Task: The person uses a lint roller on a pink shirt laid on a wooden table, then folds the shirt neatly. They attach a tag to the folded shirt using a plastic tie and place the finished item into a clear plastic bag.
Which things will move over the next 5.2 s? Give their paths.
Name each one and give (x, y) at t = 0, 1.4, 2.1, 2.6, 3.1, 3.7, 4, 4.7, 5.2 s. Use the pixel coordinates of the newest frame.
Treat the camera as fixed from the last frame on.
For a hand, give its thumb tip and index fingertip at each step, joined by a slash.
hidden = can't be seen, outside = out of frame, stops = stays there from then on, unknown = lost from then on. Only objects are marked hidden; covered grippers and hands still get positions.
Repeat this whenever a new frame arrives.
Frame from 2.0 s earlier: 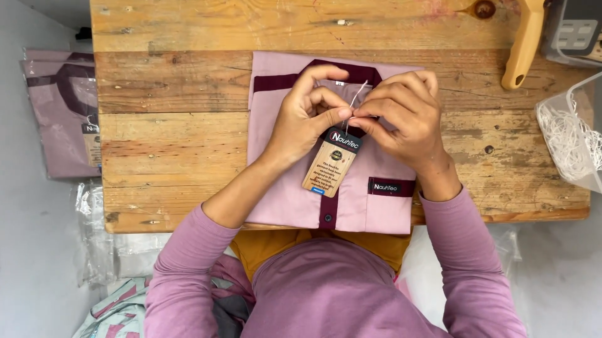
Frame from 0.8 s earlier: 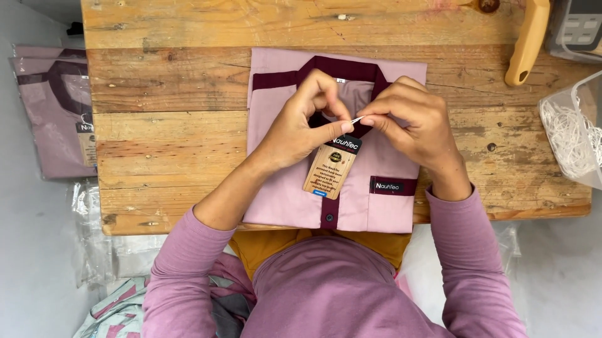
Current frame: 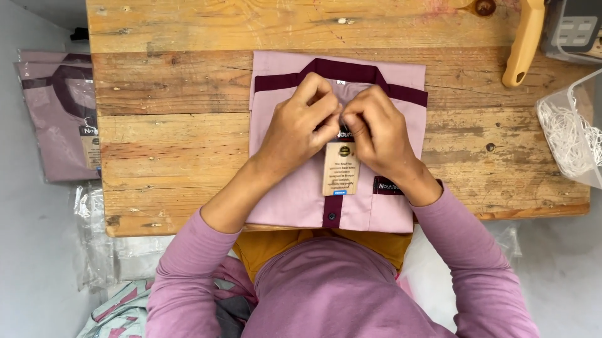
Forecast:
brown hang tag with white string tie: (341, 162) (350, 162) (346, 162) (339, 164) (313, 192) (312, 194) (315, 193) (316, 189) (316, 186)
left hand: (338, 110)/(336, 115) (349, 110)/(340, 111) (334, 102)/(331, 102) (300, 72)/(303, 68) (328, 127)/(332, 122) (334, 141)/(325, 139) (340, 135)/(333, 136) (331, 131)/(328, 138) (342, 139)/(334, 135)
right hand: (349, 111)/(347, 117) (353, 106)/(355, 112) (337, 121)/(344, 121) (331, 211)/(332, 166) (346, 139)/(336, 128) (342, 146)/(342, 147) (340, 139)/(343, 138) (339, 135)/(344, 131) (343, 127)/(348, 128)

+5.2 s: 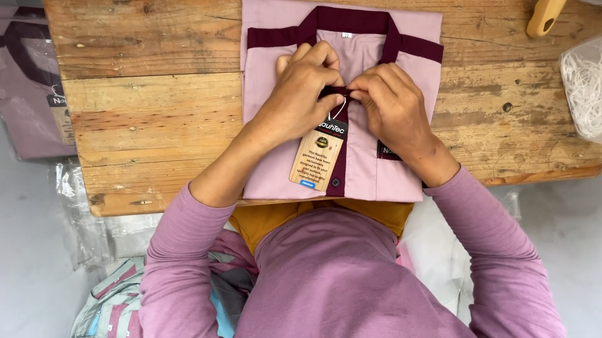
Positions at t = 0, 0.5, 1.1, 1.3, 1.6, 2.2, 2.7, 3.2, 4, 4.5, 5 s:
clear plastic bag: hidden hidden hidden hidden hidden hidden hidden (130, 207) (135, 206) (110, 228) (88, 232)
left hand: (347, 102)/(337, 97) (347, 96)/(339, 97) (342, 86)/(336, 98) (343, 98)/(334, 96) (342, 100)/(341, 70) (319, 127)/(297, 68) (148, 251)/(133, 249) (171, 221)/(169, 218) (119, 247)/(118, 251) (108, 255)/(79, 275) (138, 274)/(139, 279)
right hand: (350, 86)/(355, 87) (351, 85)/(354, 83) (342, 100)/(355, 88) (352, 84)/(360, 75) (366, 83)/(363, 74) (388, 123)/(406, 69) (399, 163)/(406, 133) (214, 287)/(205, 298) (214, 236)/(216, 235) (176, 260)/(170, 263) (127, 254)/(101, 258)

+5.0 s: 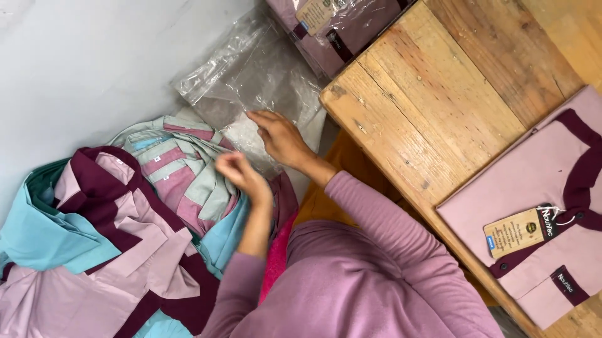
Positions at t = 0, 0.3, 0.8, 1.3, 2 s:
clear plastic bag: (249, 86) (248, 92) (251, 89) (253, 85) (252, 137)
left hand: (241, 150)/(232, 154) (292, 155)/(270, 149) (275, 161)/(263, 139) (245, 120)/(234, 108) (227, 143)/(229, 137)
right hand: (260, 132)/(244, 115) (251, 143)/(228, 120) (244, 121)/(220, 106) (246, 131)/(211, 132) (359, 150)/(338, 132)

